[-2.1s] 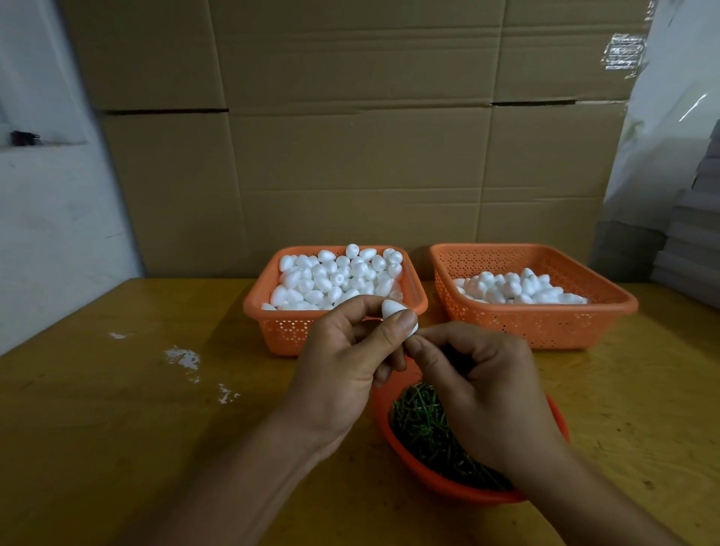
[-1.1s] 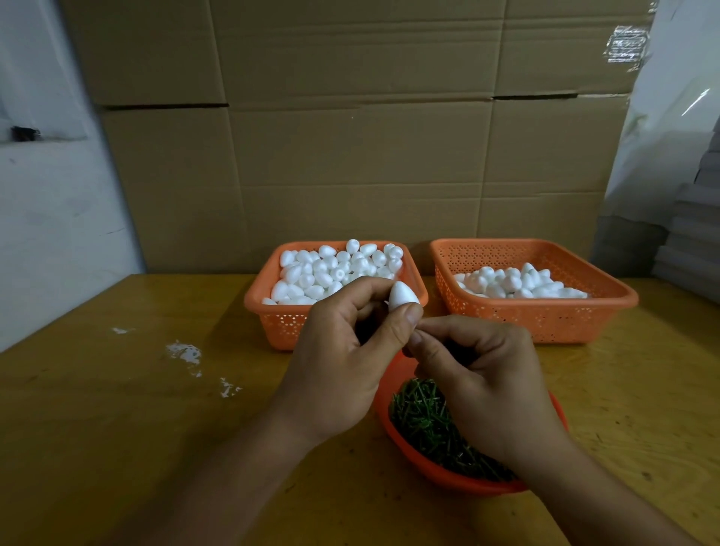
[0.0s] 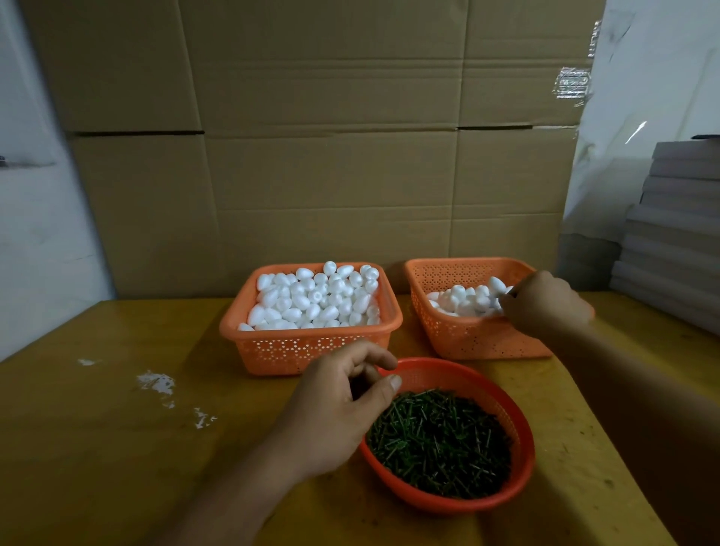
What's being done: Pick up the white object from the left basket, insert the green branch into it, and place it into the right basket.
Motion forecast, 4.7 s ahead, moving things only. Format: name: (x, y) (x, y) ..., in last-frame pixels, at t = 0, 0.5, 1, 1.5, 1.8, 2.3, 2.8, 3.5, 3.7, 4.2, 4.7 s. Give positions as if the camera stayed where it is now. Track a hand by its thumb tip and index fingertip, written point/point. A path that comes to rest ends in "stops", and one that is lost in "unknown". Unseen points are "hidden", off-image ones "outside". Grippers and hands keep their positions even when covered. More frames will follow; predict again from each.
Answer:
white foam egg: hidden hidden hidden hidden hidden hidden hidden hidden hidden (355, 300) (374, 339)
left hand: (402, 379)/(403, 364) (401, 380)/(403, 375) (360, 335)/(339, 363) (313, 318)/(310, 313) (319, 326)/(311, 320) (320, 327)/(314, 312) (328, 323)/(321, 286) (322, 337)/(306, 324) (329, 315)/(310, 313) (356, 287)/(370, 302) (367, 327)/(397, 327)
right hand: (512, 296)/(519, 310) (521, 290)/(523, 310) (453, 344)/(439, 330) (445, 352)/(432, 328) (444, 355)/(431, 334) (440, 361)/(427, 339) (440, 362)/(427, 339) (437, 367)/(424, 348) (437, 366)/(424, 348) (433, 370)/(420, 352) (427, 381)/(414, 371)

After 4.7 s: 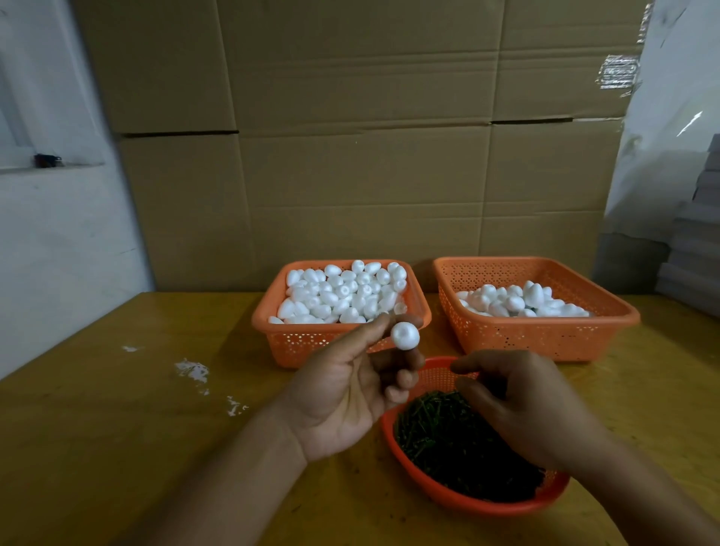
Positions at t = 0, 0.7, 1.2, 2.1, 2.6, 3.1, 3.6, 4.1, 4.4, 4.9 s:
white foam egg: (405, 335) (411, 356) (409, 356) (404, 359) (407, 363) (419, 350) (421, 345) (417, 343) stops
left hand: (398, 323)/(428, 324) (421, 347)/(414, 338) (405, 325)/(426, 352) (401, 326)/(415, 364) (407, 330)/(420, 366) (433, 350)/(437, 359) (427, 345)/(439, 358) (426, 343)/(436, 356) stops
right hand: (457, 381)/(444, 369) (432, 438)/(424, 428) (437, 416)/(432, 412) (451, 373)/(442, 367) (431, 385)/(427, 377) (436, 372)/(437, 369) (437, 366)/(437, 371) (436, 368)/(429, 369) (430, 369)/(421, 379) (433, 370)/(422, 373)

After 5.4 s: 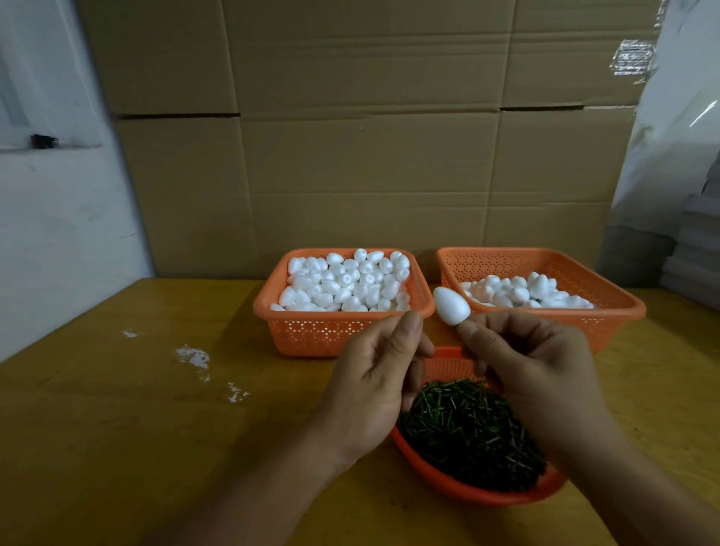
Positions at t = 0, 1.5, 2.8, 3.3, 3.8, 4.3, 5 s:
white foam egg: (451, 305) (518, 296) stops
white foam egg: hidden hidden hidden (375, 271) (404, 333) (431, 354) (417, 344)
short green stem: (465, 323) (531, 293) stops
left hand: (417, 312)/(432, 355) (384, 321)/(386, 321) (357, 309)/(347, 298) (375, 281)/(375, 266) (406, 340)/(406, 311) (447, 369)/(448, 350) (414, 332)/(433, 333)
right hand: (467, 325)/(459, 340) (492, 322)/(482, 323) (462, 352)/(456, 349) (456, 356)/(448, 352) (445, 365)/(439, 359) (433, 437)/(439, 419) (442, 419)/(441, 411)

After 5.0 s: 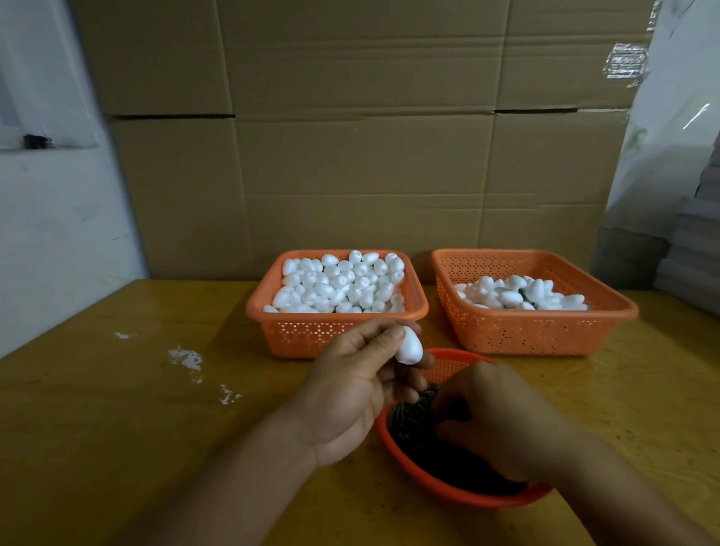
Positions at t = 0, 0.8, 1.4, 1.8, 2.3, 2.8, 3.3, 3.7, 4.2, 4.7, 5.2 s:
white foam egg: (407, 346) (395, 345) (396, 351) (399, 354) (401, 352) (408, 333) (406, 330) (407, 327) (509, 275) (527, 285) hidden
short green stem: hidden hidden (410, 361) (407, 361) (409, 358) (411, 354) (412, 351) (412, 349) (519, 282) hidden hidden
left hand: (404, 334)/(424, 334) (400, 320)/(410, 341) (405, 321)/(408, 344) (411, 328)/(405, 349) (416, 332)/(393, 347) (413, 328)/(422, 339) (411, 324)/(415, 344) (412, 321)/(415, 344) (416, 359)/(418, 364) (428, 373)/(394, 391) (397, 342)/(382, 366)
right hand: (433, 421)/(432, 413) (425, 389)/(448, 373) (426, 375)/(421, 364) (411, 374)/(411, 369) (405, 371)/(411, 373) (420, 360)/(417, 358) (412, 359)/(409, 368) (417, 360)/(411, 367) (516, 282)/(516, 288) (529, 289)/(545, 299) (522, 298)/(506, 302)

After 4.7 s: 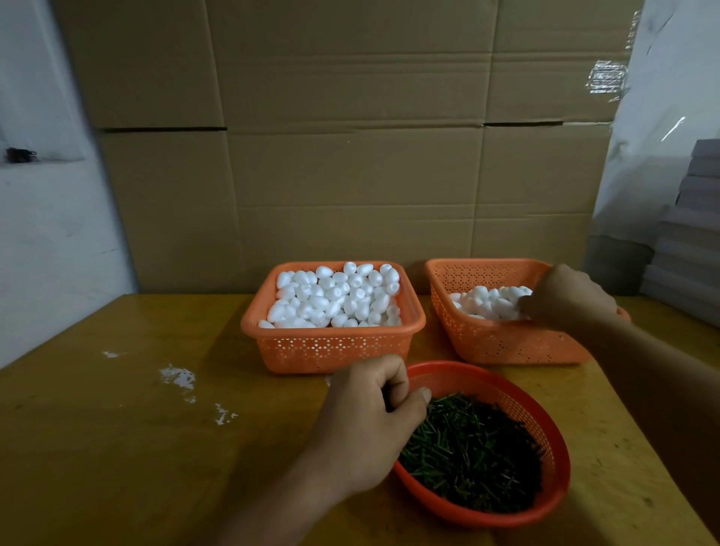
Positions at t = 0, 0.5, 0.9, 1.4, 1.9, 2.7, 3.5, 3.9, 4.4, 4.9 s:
white foam egg: hidden hidden hidden hidden hidden (388, 316) (416, 370) (426, 375) (408, 359) (399, 351)
left hand: (430, 388)/(397, 409) (398, 358)/(383, 383) (336, 290)/(332, 301) (319, 322)/(317, 311) (319, 330)/(314, 292) (386, 309)/(406, 305) (413, 380)/(429, 355) (439, 404)/(436, 365) (403, 357)/(419, 343) (393, 330)/(420, 348)
right hand: (524, 299)/(540, 308) (519, 310)/(504, 315) (495, 366)/(469, 363) (498, 367)/(473, 363) (494, 370)/(469, 366) (492, 373)/(465, 371) (452, 421)/(451, 423) (439, 456)/(452, 443) (432, 459)/(437, 438) (445, 433)/(437, 425)

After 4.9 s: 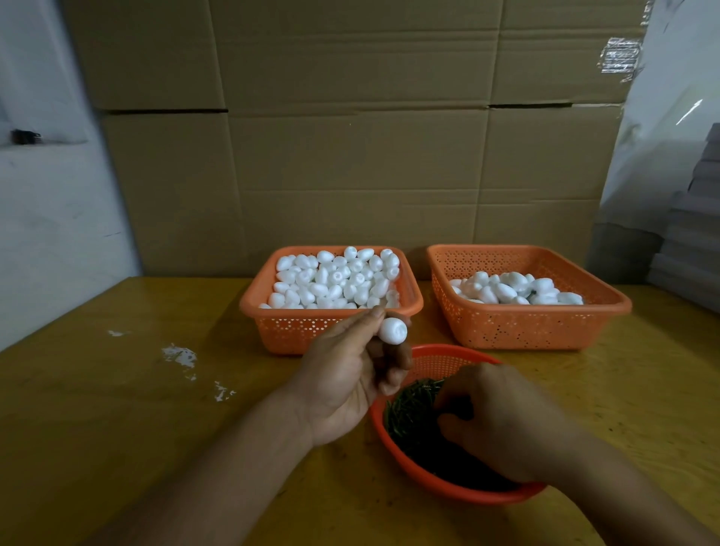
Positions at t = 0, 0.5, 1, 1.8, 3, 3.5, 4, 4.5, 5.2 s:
white foam egg: (393, 331) (392, 331) (400, 335) (409, 343) (416, 331) (459, 291) (511, 274) stops
short green stem: hidden hidden (421, 351) (421, 354) hidden hidden (524, 279) (523, 283) (521, 290)
left hand: (387, 310)/(413, 328) (384, 309)/(409, 327) (398, 305)/(412, 344) (411, 316)/(418, 349) (432, 331)/(436, 348) (419, 325)/(425, 340) (430, 337)/(412, 383) (431, 357)/(414, 378) (357, 303)/(355, 310)
right hand: (437, 413)/(430, 405) (436, 377)/(425, 374) (430, 362)/(426, 363) (422, 365)/(419, 370) (425, 357)/(427, 366) (466, 308)/(468, 317) (521, 279)/(527, 298) (515, 278)/(544, 294) (450, 350)/(462, 374)

